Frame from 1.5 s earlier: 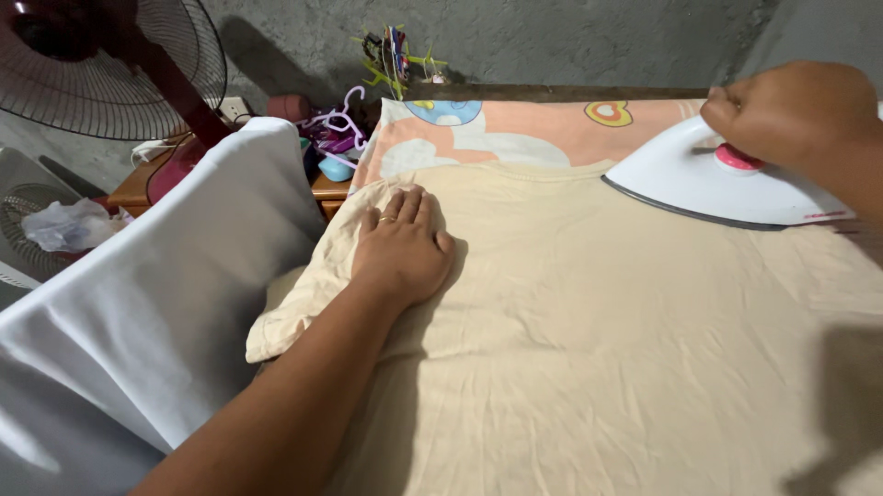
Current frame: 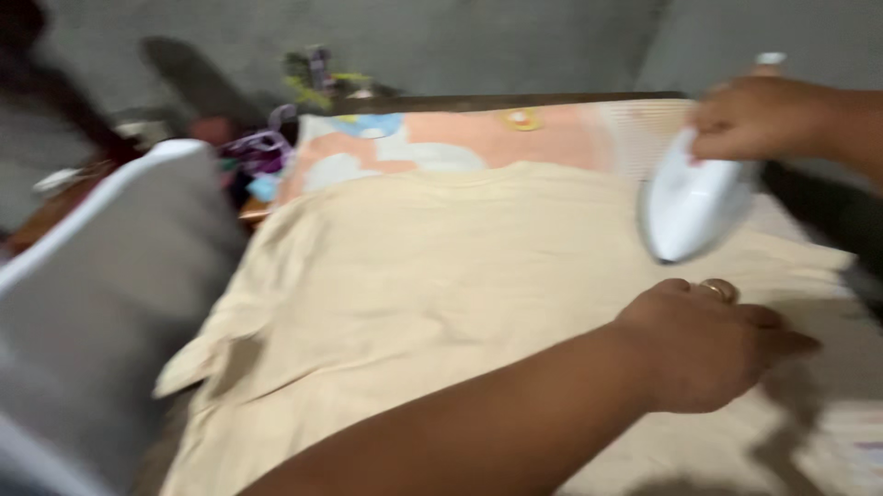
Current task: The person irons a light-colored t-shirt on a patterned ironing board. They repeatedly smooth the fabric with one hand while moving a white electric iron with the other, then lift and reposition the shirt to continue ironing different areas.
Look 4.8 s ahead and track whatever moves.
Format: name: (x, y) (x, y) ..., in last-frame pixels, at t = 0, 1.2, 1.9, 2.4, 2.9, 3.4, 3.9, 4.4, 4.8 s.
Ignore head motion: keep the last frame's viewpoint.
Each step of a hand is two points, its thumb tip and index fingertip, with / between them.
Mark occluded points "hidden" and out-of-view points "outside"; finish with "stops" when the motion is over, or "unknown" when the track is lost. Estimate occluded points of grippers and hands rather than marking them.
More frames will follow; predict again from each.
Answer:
white and pink electric iron: (701, 190) (760, 209) (709, 201) (719, 223) (762, 222) (761, 208) (762, 211) (761, 226) (748, 239)
cream t-shirt: (483, 317) (505, 321) (500, 325) (501, 327) (505, 321) (496, 322) (501, 321) (499, 318) (508, 310)
left hand: (744, 363)/(789, 344) (705, 358)/(714, 339) (705, 369)/(707, 359) (704, 369)/(707, 357) (730, 377)/(767, 337) (820, 431)/(773, 386) (829, 382)/(841, 366) (784, 385)/(725, 340) (732, 351)/(717, 323)
right hand: (709, 166)/(696, 148) (766, 187)/(794, 189) (723, 169)/(735, 171) (718, 199)/(736, 201) (767, 199)/(791, 208) (763, 177)/(801, 186) (770, 184)/(789, 189) (762, 184)/(786, 195) (753, 209)/(773, 215)

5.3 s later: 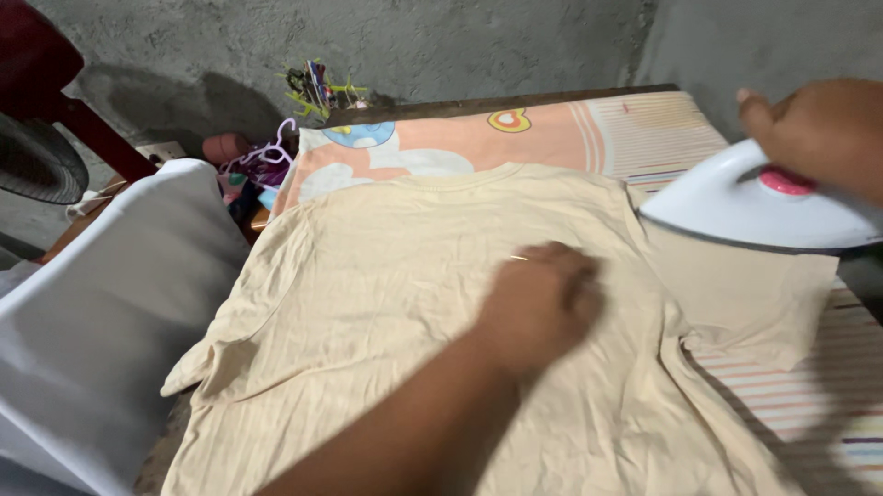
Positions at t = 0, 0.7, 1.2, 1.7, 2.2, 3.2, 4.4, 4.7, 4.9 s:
white and pink electric iron: (766, 204) (671, 216) (599, 214) (510, 208) (567, 235) (525, 250) (410, 226) (380, 211) (382, 215)
cream t-shirt: (462, 324) (462, 324) (462, 324) (462, 324) (433, 353) (449, 366) (492, 342) stops
left hand: (591, 295)/(594, 272) (449, 274)/(437, 230) (397, 246)/(380, 210) (352, 234)/(347, 203) (227, 333)/(225, 307) (210, 389)/(216, 354) (349, 362)/(361, 325) (351, 358)/(360, 317) (347, 356)/(362, 317)
right hand: (748, 134)/(788, 153) (626, 175)/(672, 171) (543, 160)/(611, 179) (453, 148)/(509, 162) (520, 193)/(557, 187) (471, 211)/(521, 218) (348, 199)/(401, 191) (316, 163)/(377, 164) (320, 166)/(385, 178)

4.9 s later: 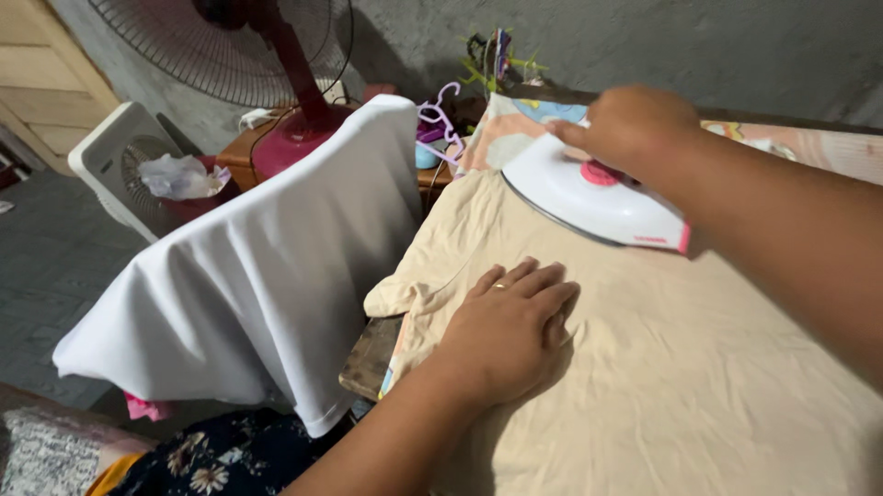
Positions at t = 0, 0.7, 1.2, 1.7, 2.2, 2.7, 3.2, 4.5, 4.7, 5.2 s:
white and pink electric iron: (593, 193) (801, 265) (813, 224) (852, 250) outside outside outside outside outside outside
left hand: (554, 323)/(571, 289) (590, 244)/(587, 204) (593, 251)/(583, 208) (591, 252)/(582, 208) (590, 253)/(581, 210) (587, 251)/(579, 210) (722, 226)/(732, 209) (873, 270)/(880, 232) (868, 269)/(875, 230) (865, 271)/(867, 231)
right hand: (551, 129)/(606, 156) (755, 186)/(796, 208) (783, 140)/(837, 175) (806, 193)/(847, 199) outside outside outside outside outside outside

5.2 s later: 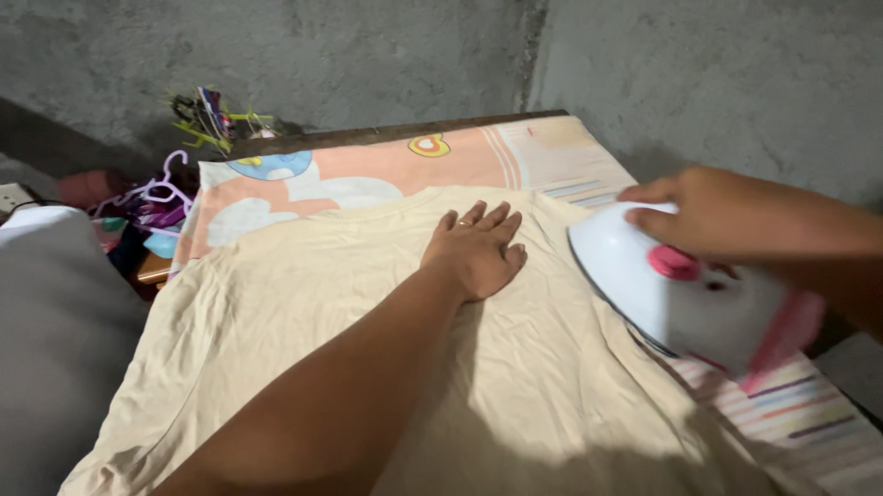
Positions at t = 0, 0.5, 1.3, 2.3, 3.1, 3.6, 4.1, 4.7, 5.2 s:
white and pink electric iron: (679, 287) (671, 254) (718, 276) (648, 225) (546, 232) (569, 245) (576, 243) (560, 251) (519, 225)
cream t-shirt: (428, 351) (428, 351) (428, 351) (428, 351) (428, 351) (437, 357) (443, 352) (438, 355) (427, 386)
left hand: (517, 249)/(515, 214) (519, 249)/(517, 215) (522, 253)/(519, 218) (487, 262)/(473, 222) (458, 279)/(437, 237) (413, 205)/(398, 198) (440, 184)/(430, 189) (424, 178)/(420, 174) (402, 282)/(407, 245)
right hand: (636, 224)/(628, 204) (634, 189)/(631, 172) (677, 209)/(666, 195) (600, 178)/(597, 162) (508, 188)/(499, 171) (527, 195)/(516, 178) (538, 193)/(523, 176) (526, 210)/(510, 196) (476, 180)/(471, 162)

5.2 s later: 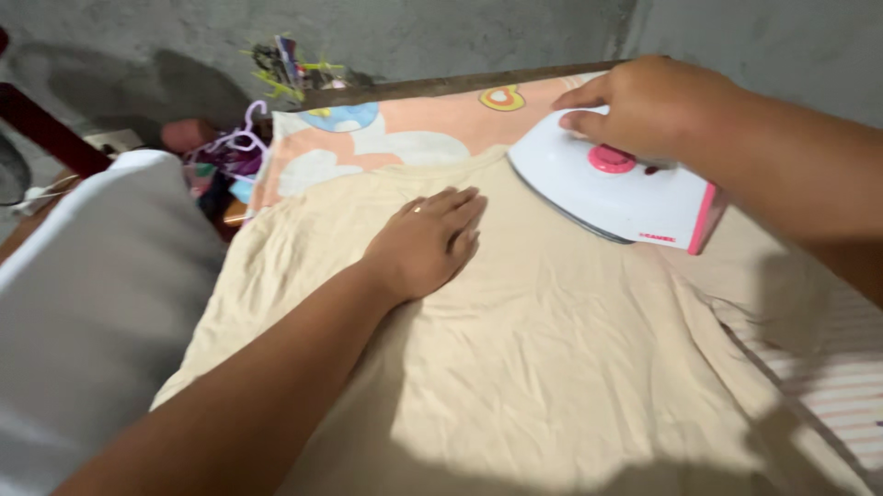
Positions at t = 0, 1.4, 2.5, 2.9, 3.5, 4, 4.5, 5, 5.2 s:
white and pink electric iron: (611, 183) (460, 273) (553, 233) (428, 257) (490, 246) (420, 205) (559, 242) (590, 235) (685, 208)
left hand: (475, 235)/(483, 198) (250, 259)/(247, 206) (374, 266)/(376, 226) (333, 246)/(292, 189) (298, 235)/(247, 196) (328, 230)/(292, 190) (387, 267)/(377, 225) stops
right hand: (568, 129)/(563, 110) (394, 238)/(415, 226) (501, 200)/(513, 179) (359, 228)/(369, 202) (423, 211)/(447, 180) (362, 168)/(392, 150) (516, 224)/(520, 206) (547, 208)/(548, 186) (640, 163)/(662, 138)

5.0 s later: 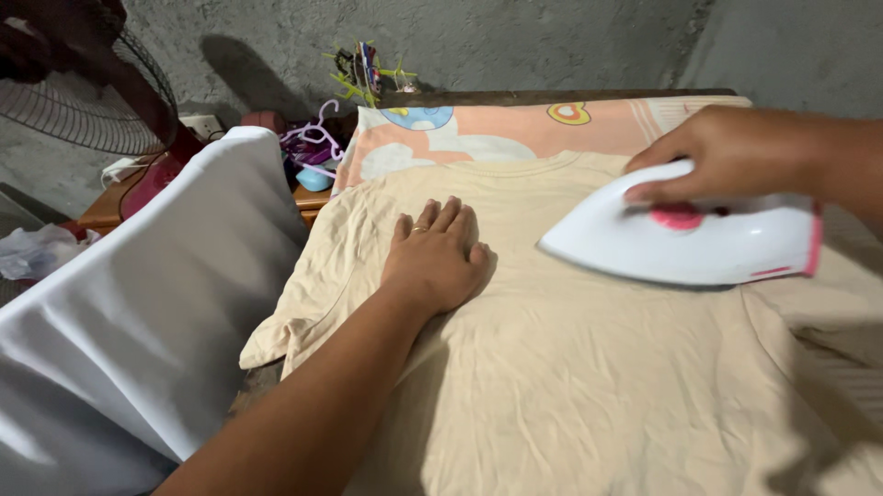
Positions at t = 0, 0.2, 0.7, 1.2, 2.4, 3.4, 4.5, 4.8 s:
white and pink electric iron: (679, 234) (767, 220) (866, 269) (872, 235) (853, 257) (545, 230) (578, 237) (542, 254)
cream t-shirt: (552, 331) (552, 331) (552, 331) (553, 303) (549, 317) (533, 340) (531, 341) (522, 352)
left hand: (478, 250)/(461, 206) (477, 249)/(462, 208) (586, 281)/(646, 261) (735, 341)/(804, 345) (680, 304)/(708, 266) (338, 234)/(328, 214) (284, 297)/(243, 310) (309, 298)/(273, 250)
right hand: (641, 203)/(636, 186) (726, 172)/(746, 151) (841, 209)/(856, 210) (824, 150)/outside (814, 192)/(833, 194) (488, 192)/(503, 177) (528, 197)/(540, 184) (482, 230)/(496, 214)

